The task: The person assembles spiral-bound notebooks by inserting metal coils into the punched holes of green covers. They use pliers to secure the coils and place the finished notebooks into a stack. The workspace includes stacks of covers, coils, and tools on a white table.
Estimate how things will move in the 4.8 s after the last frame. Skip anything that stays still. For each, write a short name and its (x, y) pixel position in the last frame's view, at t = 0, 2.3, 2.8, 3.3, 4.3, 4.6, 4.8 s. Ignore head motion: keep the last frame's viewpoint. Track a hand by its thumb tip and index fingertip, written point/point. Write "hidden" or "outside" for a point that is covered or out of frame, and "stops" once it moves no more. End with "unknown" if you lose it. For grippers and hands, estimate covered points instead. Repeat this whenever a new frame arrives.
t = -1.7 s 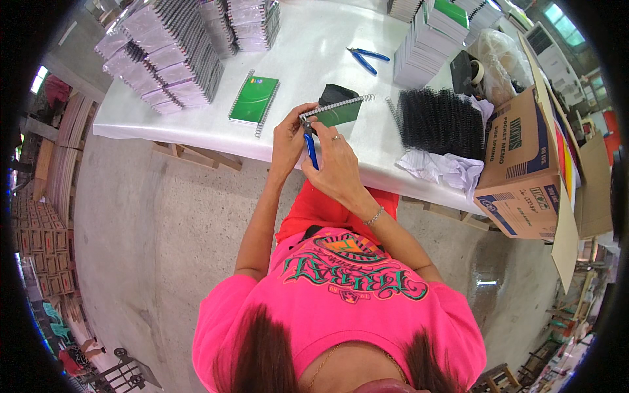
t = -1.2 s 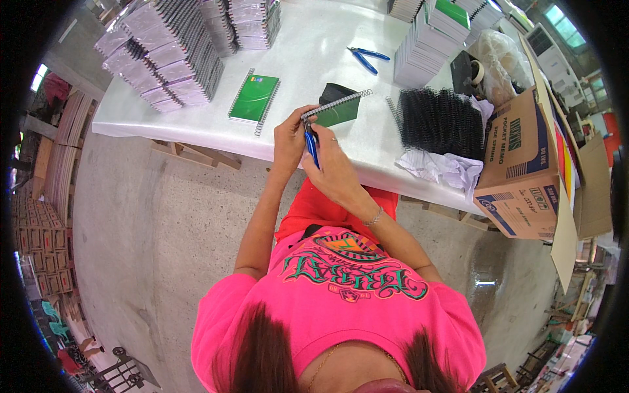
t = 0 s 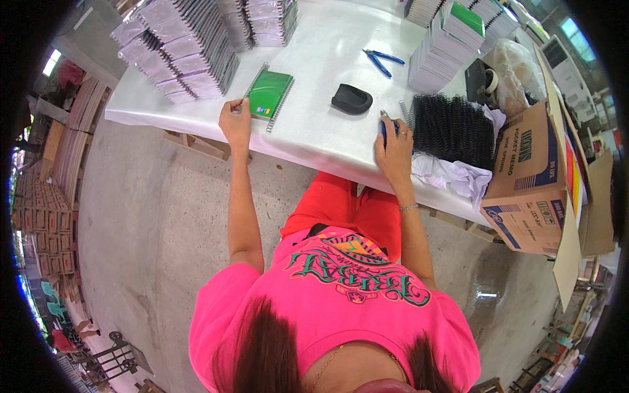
green spiral notebook: (467, 20) (467, 20) (467, 20) (467, 20) (448, 20) (401, 125) (358, 122)
left hand: (246, 99)/(240, 100) (237, 108)/(219, 103) (236, 104)/(217, 98) (316, 110)/(315, 92) (402, 78)/(409, 43) (377, 119)/(389, 107) (348, 117)/(354, 108)

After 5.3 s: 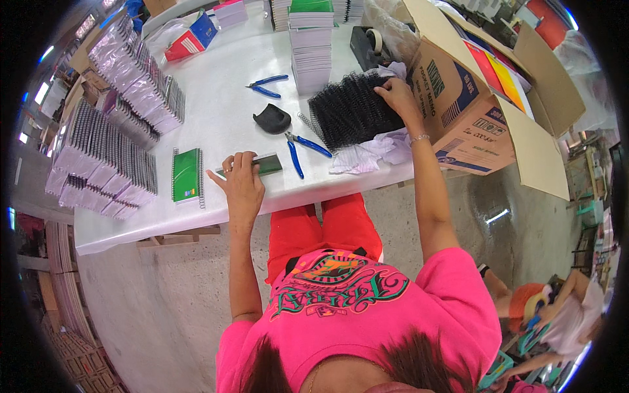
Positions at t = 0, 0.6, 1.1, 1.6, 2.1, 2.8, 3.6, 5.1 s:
green spiral notebook: (255, 166) (253, 163) (255, 165) (254, 163) (255, 162) (255, 160) (257, 161) (234, 171)
black rubber pad: (271, 119) (271, 119) (271, 119) (271, 119) (271, 119) (271, 119) (271, 119) (272, 135)
black metal spiral coil: hidden hidden hidden (332, 117) (311, 138) (310, 143) (289, 143) (279, 157)
left hand: (257, 167)/(253, 157) (284, 159)/(260, 158) (284, 155)/(260, 156) (284, 154)/(262, 153) (286, 154)/(266, 153) (286, 152)/(265, 152) (278, 151)/(266, 149) (244, 169)/(219, 164)
right hand: (376, 89)/(385, 87) (390, 93)/(392, 83) (406, 98)/(407, 93) (342, 100)/(343, 86) (296, 145)/(289, 138) (292, 141)/(289, 141) (283, 145)/(285, 139) (291, 132)/(279, 129)

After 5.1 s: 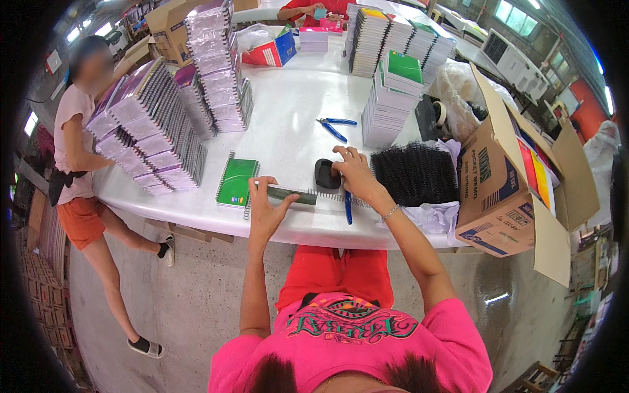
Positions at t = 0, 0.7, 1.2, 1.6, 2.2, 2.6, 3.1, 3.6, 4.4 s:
green spiral notebook: (287, 196) (297, 191) (304, 193) (305, 192) (307, 190) (310, 191) (312, 194) stops
black rubber pad: (327, 174) (328, 165) (344, 177) (334, 173) (332, 181) (324, 186) (335, 175) (330, 170) (320, 175)
black metal spiral coil: (332, 197) (343, 200) (352, 207) (351, 203) (332, 194) (334, 196) (330, 193) (331, 188) (322, 186)
left hand: (296, 197)/(274, 184) (304, 193)/(283, 173) (314, 197)/(291, 170) (315, 196)/(286, 161) (315, 196)/(286, 159) (313, 195)/(290, 160) (311, 192)/(292, 162) (310, 188)/(295, 161) (308, 187)/(298, 160)
right hand: (345, 177)/(335, 170) (327, 181)/(331, 169) (347, 186)/(345, 184) (337, 188)/(338, 184) (338, 192)/(338, 186) (329, 182)/(328, 188) (336, 173)/(341, 181) (326, 174)/(335, 171) (320, 170)/(320, 175)

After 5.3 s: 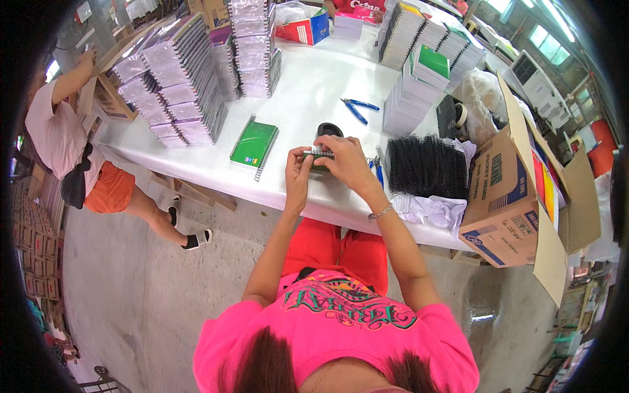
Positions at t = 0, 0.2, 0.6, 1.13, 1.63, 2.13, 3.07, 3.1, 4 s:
green spiral notebook: (320, 161) (319, 164) (334, 207) (338, 216) (318, 156) (326, 163) (335, 163) stops
blue-handled pliers: (377, 165) (377, 165) (377, 165) (377, 165) (370, 172) (367, 183) (365, 178) (366, 177) (334, 195)
black metal spiral coil: (322, 153) (332, 153) (339, 195) (340, 201) (318, 143) (328, 148) (339, 151) stops
left hand: (311, 157)/(309, 148) (309, 160)/(308, 154) (326, 200)/(325, 194) (323, 203)/(319, 198) (294, 153)/(290, 143) (312, 156)/(311, 153) (324, 157)/(319, 151) (325, 155)/(320, 149) (313, 166)/(319, 151)
right hand: (317, 162)/(318, 147) (320, 158)/(317, 151) (339, 199)/(337, 189) (351, 195)/(349, 185) (339, 180)/(355, 168) (365, 189)/(373, 167) (350, 196)/(365, 166) (351, 195)/(369, 161) (337, 212)/(344, 168)

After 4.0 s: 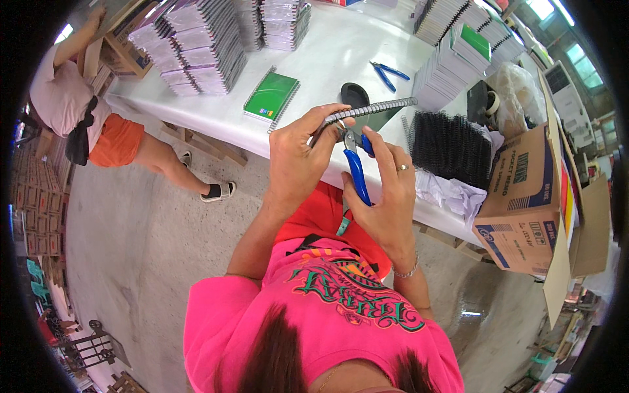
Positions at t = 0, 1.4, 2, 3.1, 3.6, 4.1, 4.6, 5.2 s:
green spiral notebook: (366, 120) (270, 74) (272, 98) (275, 93) stops
blue-handled pliers: (356, 157) (369, 146) (368, 143) (380, 137) (380, 138) (379, 138) (393, 143) (393, 143)
black rubber pad: (355, 95) (355, 95) (355, 95) (355, 95) (355, 95) (372, 92) (377, 90) (371, 91)
black metal spiral coil: (368, 109) (276, 53) (282, 105) hidden (287, 104) stops
left hand: (334, 123)/(343, 107) (248, 57)/(250, 49) (296, 71)/(306, 76) (297, 105)/(295, 72) (347, 118)/(345, 89) (361, 105)/(362, 89) (367, 101)/(369, 94) (377, 150)/(376, 132)
right hand: (354, 178)/(369, 130) (363, 153)/(379, 135) (363, 152)/(378, 136) (368, 143)/(384, 131) (369, 144)/(384, 132) (368, 144)/(383, 131) (495, 51)/(503, 59) (483, 55)/(485, 61)

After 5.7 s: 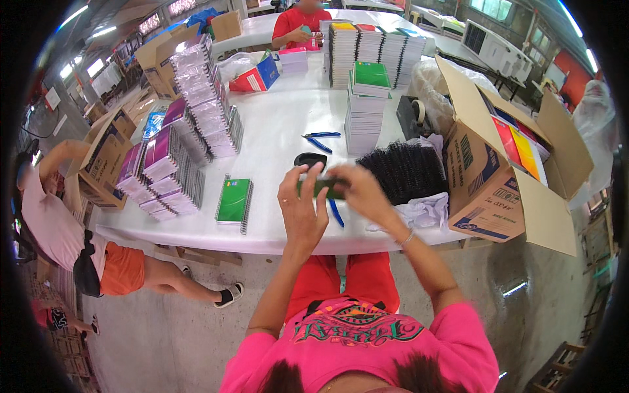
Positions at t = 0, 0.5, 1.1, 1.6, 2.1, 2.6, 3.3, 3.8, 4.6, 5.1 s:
green spiral notebook: (322, 189) (301, 220) stops
black metal spiral coil: hidden hidden hidden hidden hidden (413, 150) (340, 211) (345, 214) stops
left hand: (321, 190)/(317, 167) (298, 226)/(310, 211) (331, 219)/(309, 211) (330, 214)/(311, 211) (333, 214)/(310, 211) (331, 215)/(314, 211) (328, 221)/(320, 213) stops
right hand: (339, 186)/(332, 173) (371, 172)/(371, 161) (428, 177)/(429, 167) (433, 176)/(433, 168) (439, 170)/(443, 167) (427, 148)/(423, 145) (334, 211)/(330, 206) (336, 214)/(330, 210) stops

